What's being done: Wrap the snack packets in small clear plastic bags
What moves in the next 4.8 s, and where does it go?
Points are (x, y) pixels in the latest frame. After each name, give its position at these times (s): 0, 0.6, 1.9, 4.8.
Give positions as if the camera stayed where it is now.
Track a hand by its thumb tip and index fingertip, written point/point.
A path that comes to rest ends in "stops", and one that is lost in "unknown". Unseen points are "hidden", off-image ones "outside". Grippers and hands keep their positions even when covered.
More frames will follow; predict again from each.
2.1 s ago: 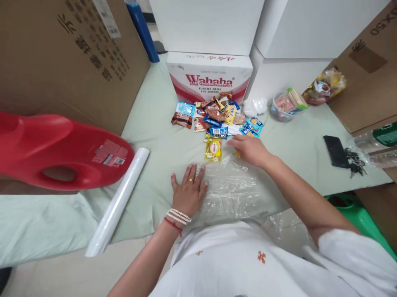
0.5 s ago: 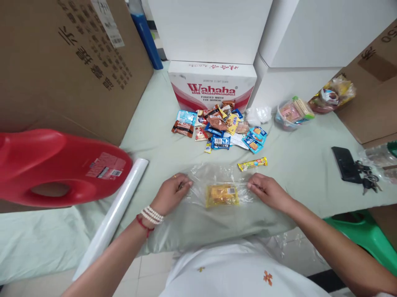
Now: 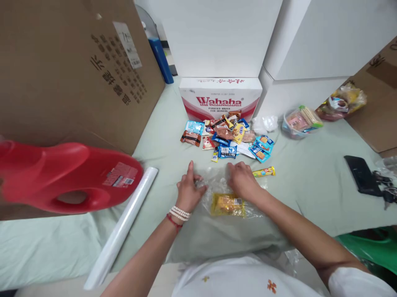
yellow snack packet: (228, 205) (223, 203) (217, 195) hidden
left hand: (205, 186)/(192, 162) (190, 199)/(199, 195) (215, 210)/(201, 184) (213, 197)/(210, 198)
right hand: (231, 180)/(228, 169) (232, 214)/(217, 210) (213, 212)/(211, 200) (272, 130)/(271, 132)

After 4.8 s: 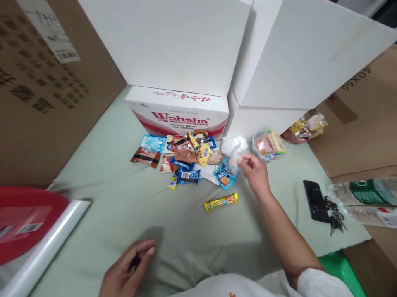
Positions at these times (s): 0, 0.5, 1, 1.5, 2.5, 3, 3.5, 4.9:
clear plastic wrap piece: (235, 160) (178, 235) (132, 285) outside (125, 279) hidden hidden hidden
clear plastic wrap piece: (235, 158) (187, 197) stops
left hand: (158, 246)/(157, 241) (188, 203)/(186, 196) (196, 220)/(194, 206) (178, 221)/(178, 223) (148, 235)/(144, 240) (168, 253)/(162, 257) (169, 237)/(164, 236) (169, 255)/(175, 252)
right hand: (237, 160)/(237, 159) (217, 199)/(217, 193) (210, 200)/(216, 195) (202, 216)/(205, 199) (226, 217)/(229, 217) (178, 238)/(186, 232) (178, 238)/(185, 234) (171, 250)/(180, 247)

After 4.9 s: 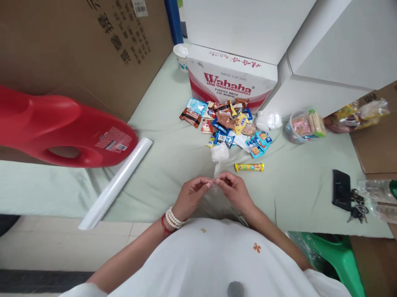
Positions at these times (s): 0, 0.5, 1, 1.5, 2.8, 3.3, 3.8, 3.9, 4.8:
clear plastic wrap piece: (217, 172) (214, 184) (229, 188) (214, 186) (212, 190) stops
clear plastic wrap piece: (220, 153) (220, 153) (220, 153) (220, 153) (220, 153) (211, 160) (264, 138) stops
left hand: (213, 183)/(214, 185) (190, 168)/(191, 168) (209, 163)/(208, 170) (186, 175)/(195, 168) (183, 187)/(196, 171) (190, 184)/(194, 172) (192, 176)/(191, 162) (191, 178)/(189, 163) (197, 184)/(201, 167)
right hand: (215, 180)/(218, 184) (233, 184)/(235, 188) (262, 195)/(261, 198) (237, 171)/(235, 173) (238, 179)/(238, 174) (217, 161)/(218, 156) (251, 149)/(254, 144) (230, 160)/(234, 149) (226, 148)/(226, 137)

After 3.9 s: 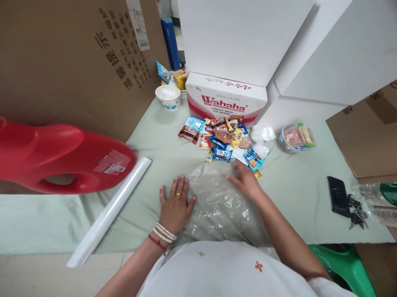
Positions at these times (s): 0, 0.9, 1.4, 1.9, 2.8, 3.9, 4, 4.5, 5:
clear plastic wrap piece: (218, 202) (218, 202) (218, 202) (218, 202) (218, 202) (218, 202) (218, 202) (211, 189) (207, 186)
dark blue snack packet: (222, 154) (221, 156) (216, 144) (217, 140) (211, 198) (216, 203) (216, 203) (216, 203) (221, 197)
left hand: (192, 195)/(190, 180) (198, 202)/(202, 184) (198, 203)/(202, 185) (198, 204)/(201, 186) (200, 209)/(199, 185) (185, 231)/(194, 210) (184, 239)/(192, 215) (184, 190)/(183, 190) (213, 207)/(219, 198)
right hand: (231, 175)/(234, 163) (226, 162)/(225, 151) (218, 151)/(217, 139) (219, 146)/(222, 136) (216, 207)/(212, 189) (224, 237)/(222, 211) (230, 242)/(226, 225) (234, 191)/(232, 193) (229, 191)/(227, 187)

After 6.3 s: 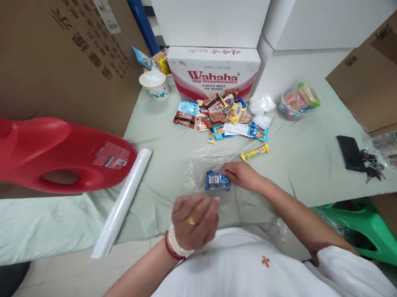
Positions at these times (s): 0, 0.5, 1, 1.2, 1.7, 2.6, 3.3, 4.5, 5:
clear plastic wrap piece: (212, 169) (226, 168) (222, 168) (208, 170) (209, 174) (224, 176) (215, 170) (238, 163) (295, 95)
dark blue snack packet: (218, 181) (223, 179) (221, 179) (212, 173) (211, 175) (213, 174) (213, 170) (238, 163) (295, 95)
left hand: (211, 197)/(219, 192) (218, 184)/(224, 178) (219, 184)/(224, 176) (216, 184)/(220, 184) (202, 171)/(200, 170) (226, 191)/(234, 182) (217, 182)/(225, 178) (226, 190)/(235, 171) (201, 196)/(209, 191)
right hand: (224, 173)/(224, 177) (251, 164)/(249, 165) (224, 151)/(222, 153) (221, 182)/(218, 184) (222, 188)/(210, 180) (237, 178)/(236, 179) (215, 163)/(217, 165) (241, 167)/(238, 157) (304, 93)/(300, 91)

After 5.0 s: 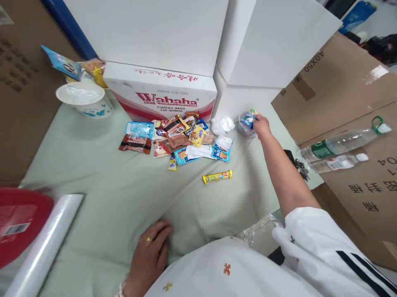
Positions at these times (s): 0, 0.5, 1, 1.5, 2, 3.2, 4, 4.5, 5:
clear plastic wrap piece: (223, 142) (223, 142) (229, 141) (200, 188) (181, 186) (192, 197) (177, 200) (174, 201) (172, 207)
folded clear plastic wrap: hidden hidden (229, 140) (202, 186) (222, 148) (222, 156) stops
left hand: (162, 241)/(172, 231) (162, 239)/(172, 229) (154, 239)/(161, 230) (199, 188)/(195, 190) (180, 195)/(176, 200) (176, 199)/(172, 206) (170, 213)/(158, 202) (160, 194)/(163, 199) (148, 202)/(155, 204)
right hand: (255, 119)/(252, 116) (252, 121)/(251, 117) (231, 143)/(231, 142) (208, 184)/(209, 183) (216, 156)/(216, 157) (228, 168)/(226, 172) (192, 200)/(192, 201) (199, 197)/(198, 195) (179, 196)/(184, 194)

